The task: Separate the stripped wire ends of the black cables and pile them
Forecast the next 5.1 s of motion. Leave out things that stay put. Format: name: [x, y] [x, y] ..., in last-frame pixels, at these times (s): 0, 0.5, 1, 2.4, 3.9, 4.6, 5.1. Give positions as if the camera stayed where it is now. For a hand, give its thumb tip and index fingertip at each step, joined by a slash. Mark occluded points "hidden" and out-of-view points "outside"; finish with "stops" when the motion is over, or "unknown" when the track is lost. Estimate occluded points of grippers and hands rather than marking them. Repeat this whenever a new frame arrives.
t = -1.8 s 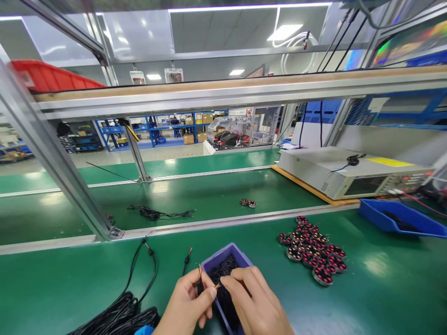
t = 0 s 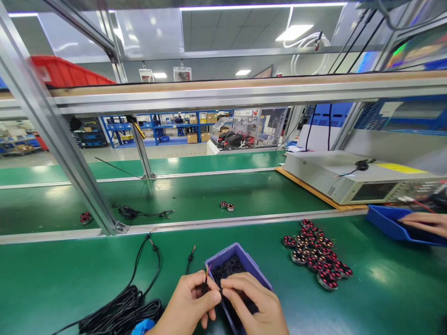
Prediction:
black cable with stripped ends: [206, 288] [205, 289] [206, 285] [214, 294] [217, 298] [217, 303] [218, 306]
left hand: [225, 288]/[217, 298] [225, 288]/[216, 298] [219, 295]/[214, 284] [226, 281]/[218, 292] [228, 288]/[216, 299] [225, 288]/[220, 300] [227, 293]/[220, 304]
right hand: [225, 285]/[220, 289] [225, 284]/[220, 287] [223, 291]/[213, 290] [238, 275]/[231, 282] [235, 281]/[227, 286] [229, 278]/[225, 274] [227, 280]/[225, 279]

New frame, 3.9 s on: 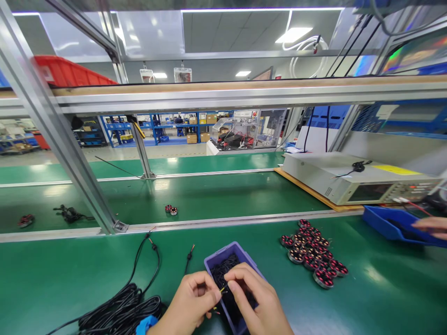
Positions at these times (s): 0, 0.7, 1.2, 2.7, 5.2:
black cable with stripped ends: [215, 295] [216, 297] [216, 301] [208, 299] [189, 196]
left hand: [226, 285]/[215, 297] [224, 285]/[218, 297] [225, 290]/[218, 301] [216, 287]/[212, 285] [206, 192]/[204, 189]
right hand: [233, 279]/[226, 283] [228, 276]/[224, 272] [225, 277]/[223, 276] [225, 289]/[214, 291] unknown

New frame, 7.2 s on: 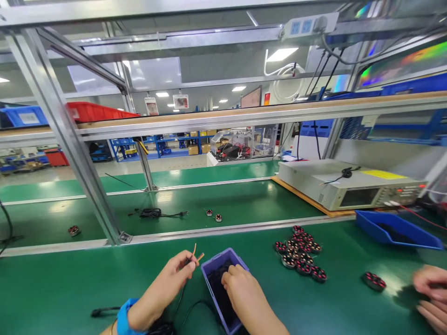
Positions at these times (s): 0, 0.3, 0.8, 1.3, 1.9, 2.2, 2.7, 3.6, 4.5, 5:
black cable with stripped ends: [187, 270] [209, 273] [208, 268] [209, 268] [208, 269] [208, 269] [206, 268] [207, 268] [208, 271] [210, 272]
left hand: [197, 260]/[194, 264] [223, 270]/[218, 277] [221, 265]/[219, 277] [223, 268]/[219, 280] [222, 269]/[219, 281] [222, 269]/[218, 281] [222, 268]/[216, 281] [220, 265]/[214, 279] [221, 268]/[214, 282] [221, 271]/[215, 283]
right hand: [229, 279]/[224, 287] [223, 284]/[218, 283] [226, 269]/[222, 280] [230, 264]/[223, 270] [229, 265]/[223, 273] [225, 267]/[217, 273] [230, 267]/[220, 265] [224, 291]/[223, 288] [228, 268]/[222, 269] [225, 269]/[219, 275]

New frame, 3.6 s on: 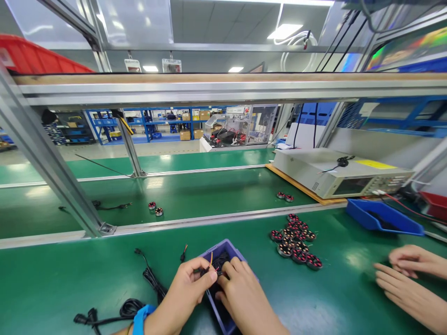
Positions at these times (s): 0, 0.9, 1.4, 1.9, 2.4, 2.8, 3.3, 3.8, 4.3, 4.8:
black cable with stripped ends: [205, 272] [206, 274] [208, 274] [211, 273] [216, 284] [216, 279] [215, 276] [215, 276] [215, 273] [214, 280]
left hand: [220, 265]/[211, 277] [220, 268]/[211, 280] [220, 270]/[212, 280] [214, 269]/[219, 268] [223, 276]/[220, 287] [223, 271]/[217, 284] [221, 270]/[217, 281] [221, 272]/[217, 281] [220, 269]/[219, 278] [220, 276]/[215, 284]
right hand: [219, 283]/[219, 281] [227, 265]/[220, 265] [225, 266]/[217, 273] [227, 270]/[219, 275] [223, 275]/[222, 288] [232, 267]/[220, 269] [237, 262]/[227, 271] [236, 262]/[227, 273] [230, 268]/[217, 266] [240, 265]/[225, 262]

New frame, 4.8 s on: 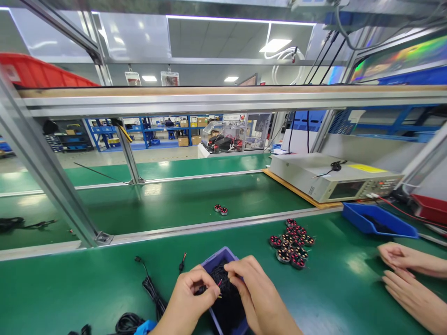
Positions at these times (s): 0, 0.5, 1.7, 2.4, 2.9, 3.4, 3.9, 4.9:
black cable with stripped ends: [213, 289] [215, 290] [216, 296] [215, 293] [217, 292] [216, 293] [211, 290] [158, 282]
left hand: [220, 285]/[215, 294] [221, 287]/[217, 297] [221, 292]/[218, 302] [222, 289]/[220, 298] [223, 290]/[219, 297] [223, 292]/[219, 299] [215, 281]/[215, 283] [170, 240]/[170, 241]
right hand: [239, 273]/[224, 270] [239, 274]/[229, 285] [245, 278]/[238, 296] [237, 281]/[229, 297] [230, 275]/[227, 275] [226, 276]/[223, 286] [225, 280]/[221, 288] [238, 260]/[231, 260]

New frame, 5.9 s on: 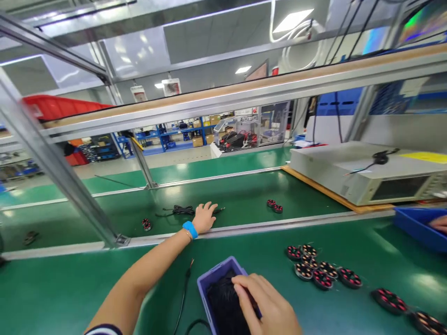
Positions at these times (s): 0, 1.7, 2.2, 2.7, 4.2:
black cable with stripped ends: [182, 210] [130, 224] stops
black cable with stripped ends: [184, 298] [209, 323] [184, 305] [175, 309] [175, 321]
left hand: [217, 213]/[215, 206] [213, 287]/[218, 299] [209, 285]/[212, 300] [209, 295]/[210, 301] [214, 308]/[211, 314]
right hand: [240, 284]/[231, 285] [230, 296]/[227, 305] [226, 290]/[220, 299] [222, 292]/[218, 302] [220, 300]/[212, 310]

